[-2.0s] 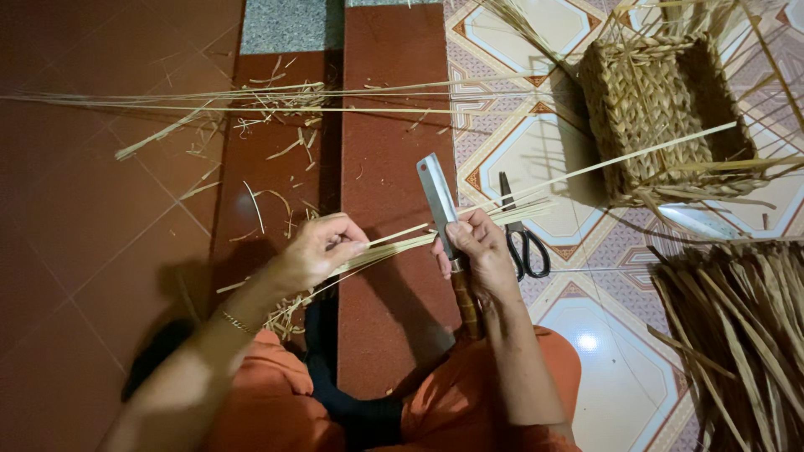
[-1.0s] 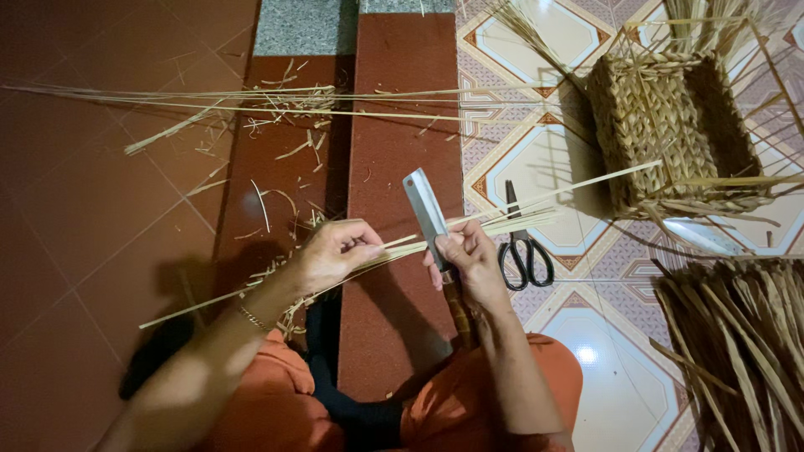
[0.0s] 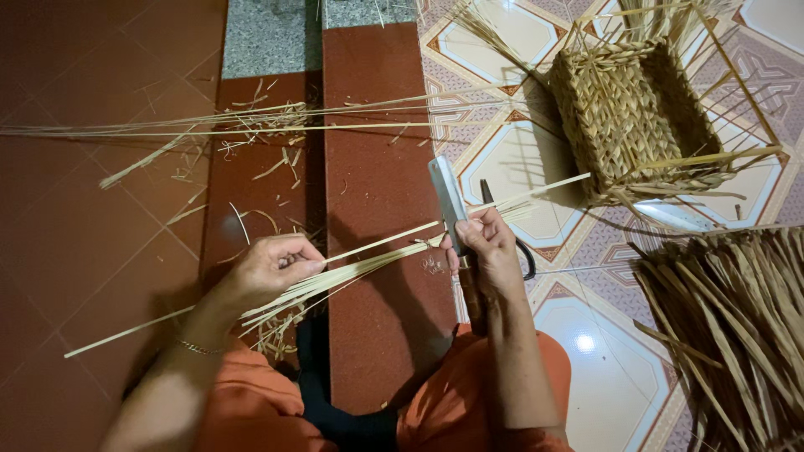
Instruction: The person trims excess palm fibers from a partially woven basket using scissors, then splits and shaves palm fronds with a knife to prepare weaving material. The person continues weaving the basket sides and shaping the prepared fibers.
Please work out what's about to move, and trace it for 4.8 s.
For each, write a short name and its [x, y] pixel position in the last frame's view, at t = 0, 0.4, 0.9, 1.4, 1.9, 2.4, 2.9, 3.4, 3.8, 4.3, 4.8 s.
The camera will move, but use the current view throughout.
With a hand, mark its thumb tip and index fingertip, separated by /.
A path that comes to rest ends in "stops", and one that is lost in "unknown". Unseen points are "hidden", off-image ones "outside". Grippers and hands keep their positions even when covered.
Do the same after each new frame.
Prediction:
knife with wooden handle: [459, 241] [473, 236] [491, 232] [508, 233] [489, 234] [442, 245] [399, 274] [447, 246] [461, 235] [431, 251] [479, 233]
thin pale palm strip: [337, 257] [320, 258] [296, 265] [271, 268] [300, 240] [431, 217] [424, 223] [424, 224] [436, 216] [358, 245] [312, 245]
left hand: [318, 267]/[319, 268] [307, 265]/[308, 269] [293, 269]/[292, 270] [278, 270]/[278, 270] [300, 239]/[308, 239] [350, 257]/[354, 256] [362, 263]/[368, 266] [339, 265]/[349, 267] [306, 260]/[320, 259] [339, 254]/[341, 255] [297, 252]/[301, 253]
right hand: [462, 223]/[465, 218] [474, 219]/[476, 216] [499, 213]/[503, 213] [514, 215]/[515, 215] [488, 220]/[483, 207] [438, 232]/[438, 219] [393, 255]/[386, 246] [444, 229]/[444, 223] [459, 218]/[461, 214] [428, 235]/[428, 225] [482, 215]/[486, 211]

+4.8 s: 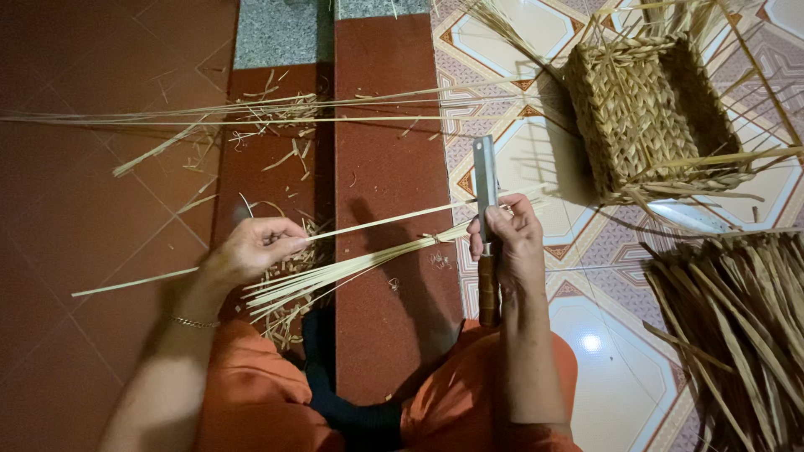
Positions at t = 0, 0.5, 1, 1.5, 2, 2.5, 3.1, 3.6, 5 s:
knife with wooden handle: [487, 226] [559, 217] [469, 245] [450, 248] [446, 245] [421, 257] [459, 238] [481, 228] [449, 257]
thin pale palm strip: [319, 236] [278, 207] [175, 157] [322, 199] [367, 224] [374, 235] [352, 236] [315, 234] [236, 253]
left hand: [304, 243]/[309, 244] [274, 209]/[275, 205] [208, 154]/[198, 153] [308, 191]/[325, 197] [360, 224]/[360, 219] [374, 240]/[372, 238] [342, 241]/[344, 241] [307, 234]/[311, 236] [375, 219]/[378, 220]
right hand: [491, 208]/[494, 204] [569, 196]/[569, 193] [471, 199]/[464, 187] [451, 223]/[440, 198] [443, 228]/[431, 203] [409, 241]/[409, 227] [449, 220]/[454, 212] [477, 209]/[483, 207] [476, 217]/[433, 201]

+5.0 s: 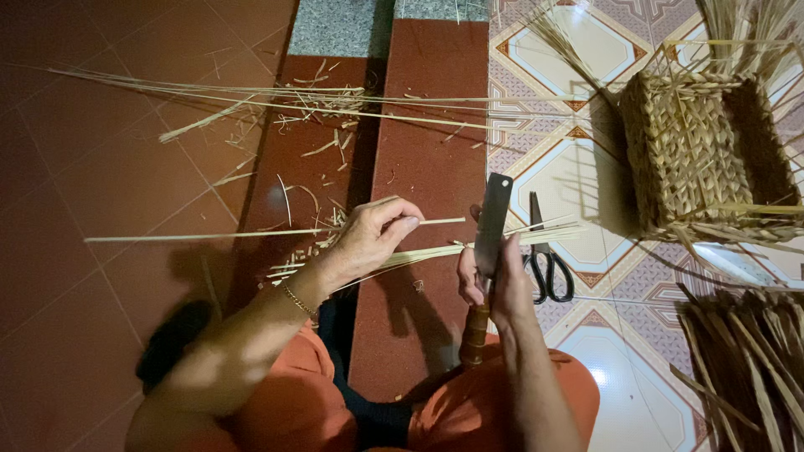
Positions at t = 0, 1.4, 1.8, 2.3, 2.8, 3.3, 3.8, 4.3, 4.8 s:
knife with wooden handle: [485, 266] [477, 273] [477, 277] [459, 286] [467, 269] [486, 271] [475, 291] stops
thin pale palm strip: [279, 232] [281, 243] [330, 268] [334, 255] [338, 240] [342, 224] [312, 243] [309, 238] [319, 238]
left hand: [416, 218]/[418, 219] [429, 229]/[428, 226] [446, 256]/[444, 236] [449, 258]/[436, 257] [415, 207]/[421, 198] [437, 237]/[440, 233] [440, 243]/[437, 238] stops
right hand: [518, 230]/[475, 208] [507, 232]/[448, 229] [513, 238]/[449, 252] [490, 251]/[431, 278] [478, 241]/[459, 209] [496, 245]/[481, 211] [499, 267]/[449, 246] [500, 264]/[449, 260] [500, 264]/[453, 251]

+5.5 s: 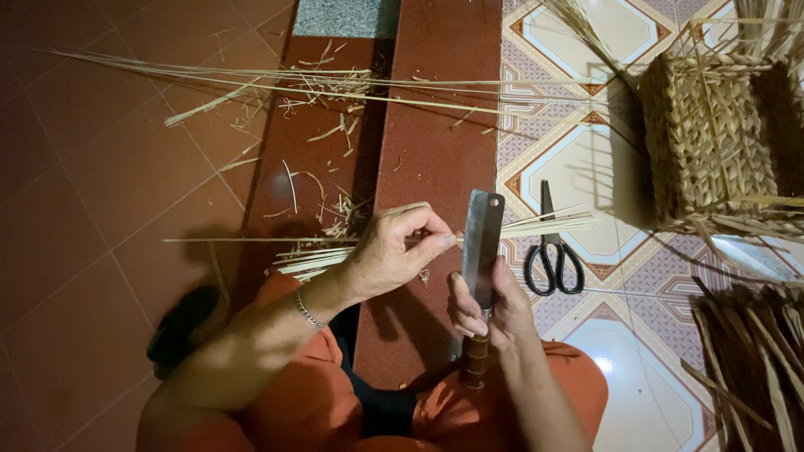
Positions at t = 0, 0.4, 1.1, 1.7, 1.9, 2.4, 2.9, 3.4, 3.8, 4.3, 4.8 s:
knife with wooden handle: [479, 286] [476, 286] [473, 285] [475, 284] [474, 284] [469, 284] [467, 280] [469, 278] [469, 279] [463, 279] [461, 278]
thin pale palm strip: [312, 240] [306, 231] [303, 235] [315, 240] [284, 243] [310, 243] [304, 236] [301, 229] [287, 227] [291, 238] [297, 239]
right hand: [507, 260]/[464, 244] [506, 259]/[463, 243] [509, 260]/[460, 239] [509, 256]/[463, 281] [506, 256]/[463, 280] [501, 251]/[454, 261] [497, 255]/[458, 250] [500, 249]/[453, 238] [494, 246]/[450, 254] [490, 249]/[449, 258] [488, 245]/[452, 250]

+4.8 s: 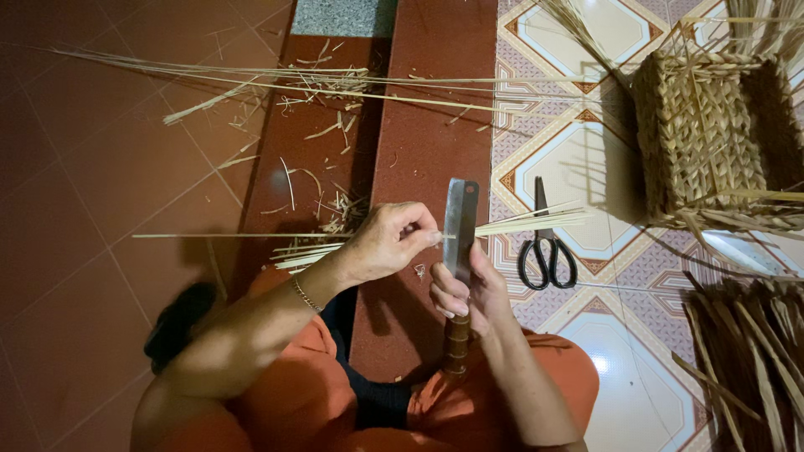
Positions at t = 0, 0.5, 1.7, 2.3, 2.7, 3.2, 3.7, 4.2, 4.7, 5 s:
knife with wooden handle: [457, 274] [458, 269] [477, 271] [502, 304] [520, 329] [547, 366] [524, 291] [504, 249] [513, 298] [461, 331]
thin pale palm strip: [294, 235] [320, 222] [303, 248] [302, 348] [306, 351] [297, 336] [324, 297] [321, 278] [292, 272] [321, 289]
left hand: [440, 234]/[430, 235] [453, 244]/[416, 237] [430, 238]/[433, 235] [449, 350]/[442, 342] [455, 362]/[449, 354] [440, 364]/[430, 355] [418, 345]/[416, 331] [402, 307]/[400, 300] [389, 288]/[389, 281] [413, 308]/[402, 302]
right hand: [484, 241]/[447, 246] [482, 245]/[439, 241] [510, 243]/[464, 241] [555, 347]/[485, 355] [568, 348]/[495, 348] [580, 345]/[506, 339] [564, 269]/[505, 260] [543, 218]/[496, 208] [557, 275]/[481, 250] [489, 311]/[432, 298]

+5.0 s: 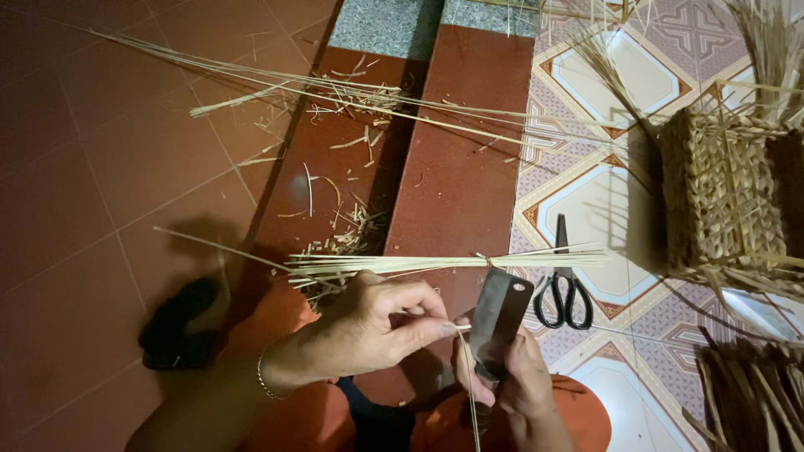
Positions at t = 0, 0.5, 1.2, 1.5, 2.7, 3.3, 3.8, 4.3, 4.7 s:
knife with wooden handle: [489, 358] [486, 350] [500, 298] [496, 287] [468, 302] [477, 273] [489, 268] [468, 276] [471, 267]
thin pale palm strip: [358, 298] [367, 298] [397, 279] [338, 262] [375, 263] [381, 238] [412, 230] [402, 230] [395, 230]
left hand: [452, 329]/[440, 322] [449, 321]/[428, 313] [443, 287]/[430, 282] [443, 281]/[437, 280] [444, 268]/[426, 272] [437, 246]/[423, 245] [432, 238]/[429, 236] [445, 233]/[426, 232] [442, 232]/[429, 232]
right hand: [521, 341]/[460, 321] [521, 329]/[466, 314] [535, 269]/[480, 262] [528, 256]/[479, 254] [490, 272]/[457, 269] [498, 240]/[473, 243] [515, 231]/[485, 229] [483, 242]/[459, 244] [491, 235]/[466, 241]

